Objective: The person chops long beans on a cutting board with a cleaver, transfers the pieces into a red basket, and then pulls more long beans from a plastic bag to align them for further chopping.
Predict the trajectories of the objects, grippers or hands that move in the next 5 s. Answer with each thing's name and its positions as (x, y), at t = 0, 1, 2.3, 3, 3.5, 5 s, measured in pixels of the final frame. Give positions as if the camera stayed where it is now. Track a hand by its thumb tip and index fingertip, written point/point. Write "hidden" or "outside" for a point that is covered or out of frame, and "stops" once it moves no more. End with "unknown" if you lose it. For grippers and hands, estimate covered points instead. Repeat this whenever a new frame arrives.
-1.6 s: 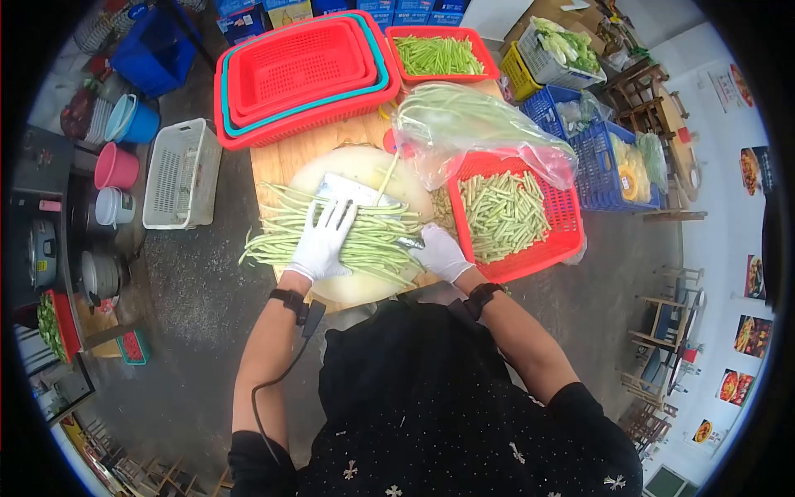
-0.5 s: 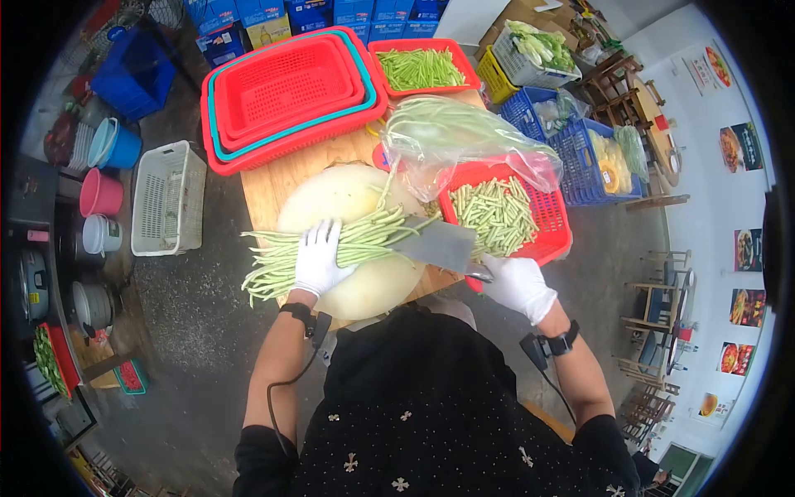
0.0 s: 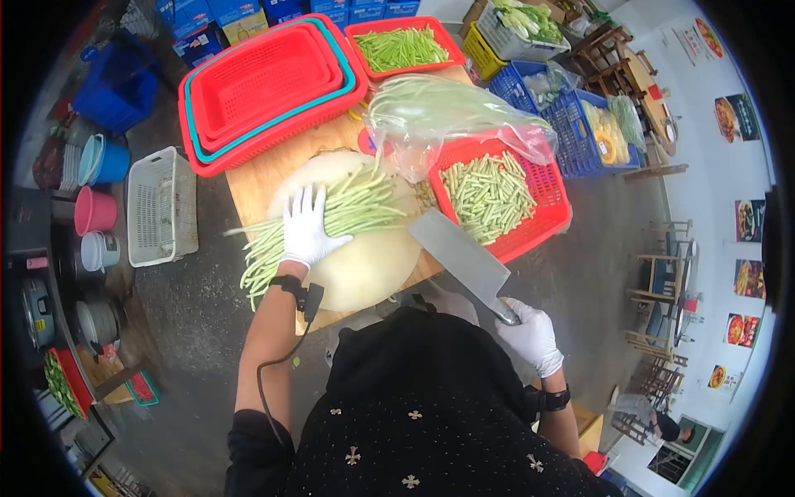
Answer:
steel cleaver: (467, 262) (469, 267) (477, 210) stops
bunch of long green beans: (320, 225) (327, 231) (319, 228) (317, 237) (328, 236) (317, 241)
left hand: (346, 239)/(320, 186) (349, 267)/(343, 230) (307, 282)/(293, 262) (306, 292)/(304, 271) (317, 292)/(307, 276) (329, 289)/(321, 284)
right hand: (501, 320)/(504, 299) (481, 329)/(490, 314) (412, 252)/(411, 223) (388, 255)/(377, 242) (410, 230)/(403, 217) (383, 253)/(373, 247)

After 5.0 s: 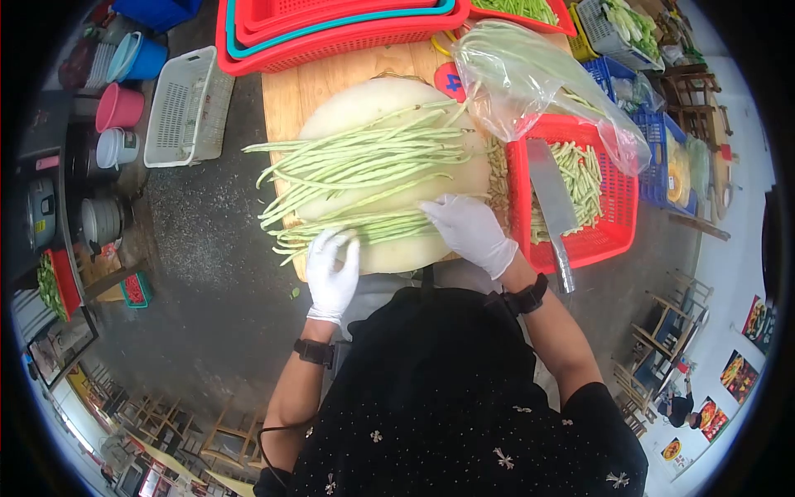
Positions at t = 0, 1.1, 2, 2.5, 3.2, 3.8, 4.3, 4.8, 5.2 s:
bunch of long green beans: (356, 181) (383, 174) stops
left hand: (356, 244)/(348, 237) (402, 248)/(393, 195) (395, 242)/(407, 221) (400, 240)/(410, 229) (404, 237)/(412, 226) (406, 225)/(413, 213) (410, 219)/(417, 207) (406, 204)/(407, 197) (396, 207)/(398, 201)
right hand: (435, 219)/(425, 207) (475, 212)/(482, 184) (482, 226)/(488, 190) (480, 226)/(480, 210) (467, 217)/(467, 210) (471, 215)/(473, 204) (465, 211)/(467, 201) (469, 213)/(471, 208) (474, 207)/(474, 191)

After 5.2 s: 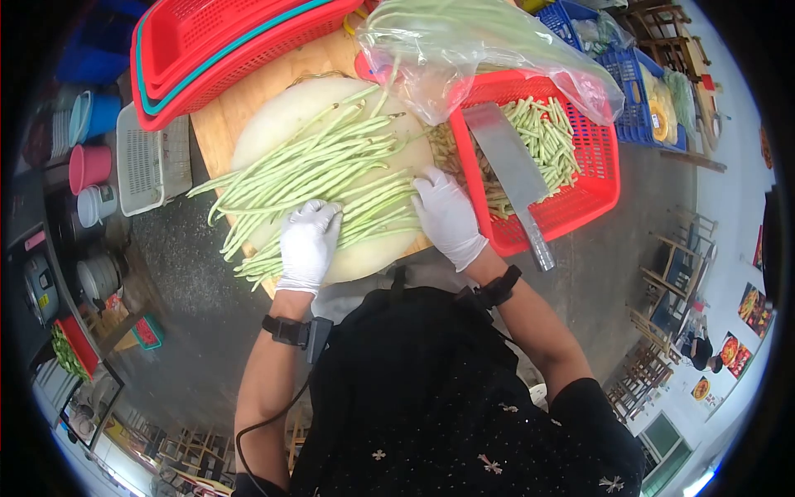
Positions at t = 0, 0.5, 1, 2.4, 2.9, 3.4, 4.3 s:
left hand: (336, 216)/(337, 210) (336, 213)/(334, 202) (333, 209)/(337, 199) (325, 208)/(328, 199) (346, 209)/(342, 190) (360, 224)/(356, 201) (352, 235)/(349, 211)
right hand: (421, 196)/(418, 180) (419, 199)/(409, 181) (412, 179)/(412, 174) (414, 177)/(414, 173) (427, 195)/(422, 167) (418, 211)/(412, 202) (434, 211)/(433, 210)

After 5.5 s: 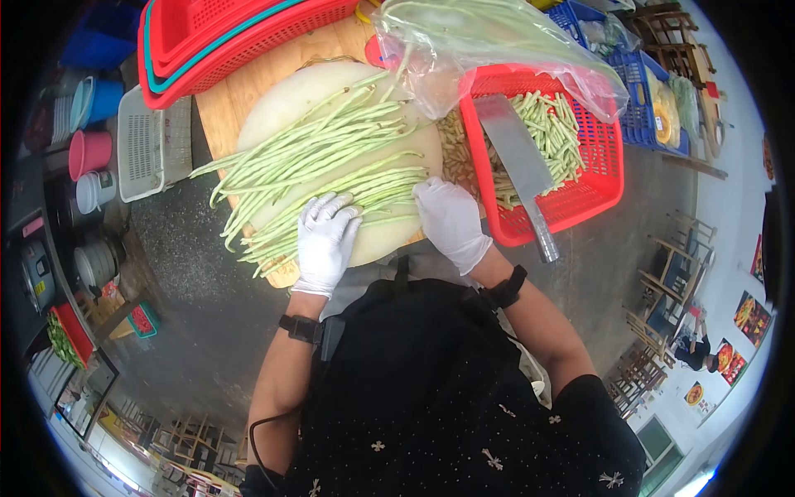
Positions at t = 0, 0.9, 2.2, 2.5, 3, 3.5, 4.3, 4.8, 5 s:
left hand: (357, 222)/(357, 212) (360, 219)/(359, 206) (362, 211)/(361, 203) (359, 214)/(357, 202) (343, 229)/(342, 205) (334, 224)/(341, 203) (341, 225)/(342, 204) (347, 224)/(340, 204) (346, 233)/(340, 204)
right hand: (427, 201)/(425, 199) (444, 222)/(450, 203) (428, 220)/(437, 196) (434, 217)/(437, 206) (386, 214)/(389, 212) (406, 212)/(408, 210) (443, 203)/(442, 203) (450, 211)/(449, 209) (437, 222)/(437, 222)

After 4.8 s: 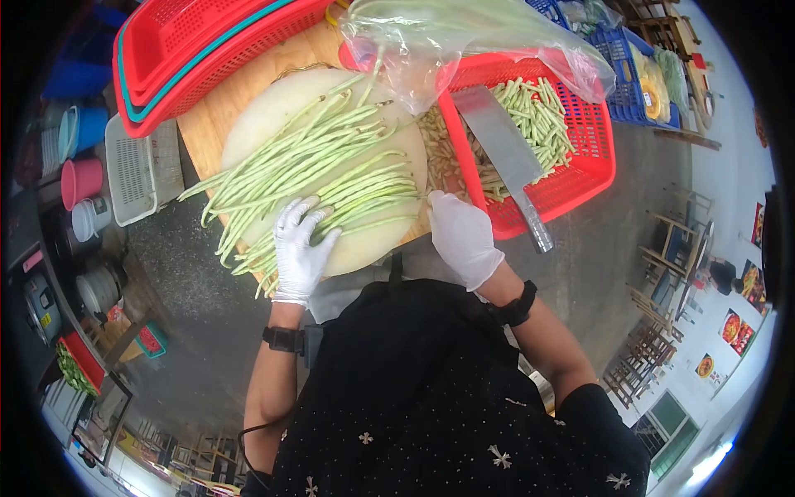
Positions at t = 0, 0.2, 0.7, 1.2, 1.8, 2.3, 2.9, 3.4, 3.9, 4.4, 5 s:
left hand: (336, 232)/(328, 213) (336, 241)/(327, 213) (339, 236)/(331, 212) (362, 227)/(345, 180) (381, 219)/(367, 170) (381, 219)/(368, 170) (314, 183)/(312, 166) (321, 198)/(319, 176) (302, 211)/(303, 200) (317, 207)/(314, 191) (378, 221)/(359, 171)
right hand: (438, 210)/(437, 208) (426, 222)/(426, 222) (426, 208)/(426, 208) (410, 200)/(418, 184) (388, 184)/(387, 158) (384, 177)/(387, 154) (387, 147)/(382, 126) (391, 159)/(390, 151) (407, 164)/(401, 160) (411, 161)/(403, 148) (400, 169)/(398, 159)

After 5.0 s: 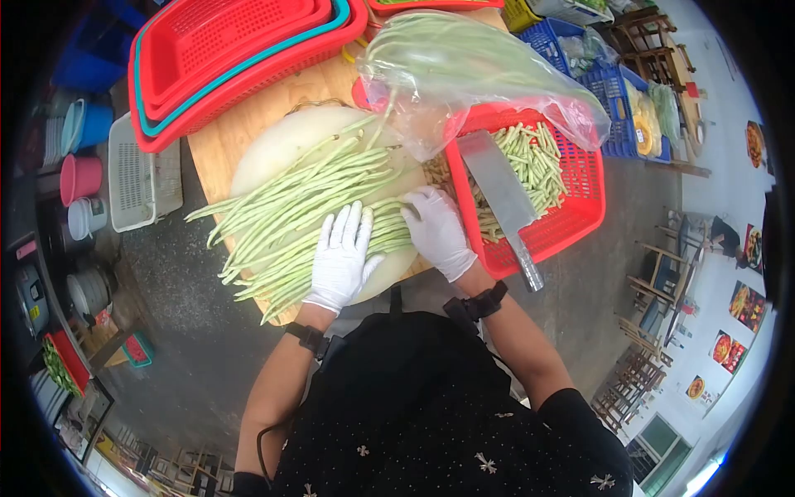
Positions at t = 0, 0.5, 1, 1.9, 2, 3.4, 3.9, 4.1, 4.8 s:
left hand: (381, 258)/(366, 210) (346, 245)/(331, 213) (288, 223)/(288, 208) (305, 249)/(307, 233) (294, 248)/(295, 233) (295, 205)/(291, 196) (293, 204)/(290, 198) (288, 212)/(283, 204) (270, 272)/(271, 262)
right hand: (405, 211)/(404, 201) (409, 180)/(409, 167) (408, 183)/(403, 176) (394, 217)/(392, 210) (394, 219)/(390, 212) (341, 215)/(332, 208) (331, 209)/(326, 206) (329, 214)/(328, 208) (367, 202)/(358, 192)

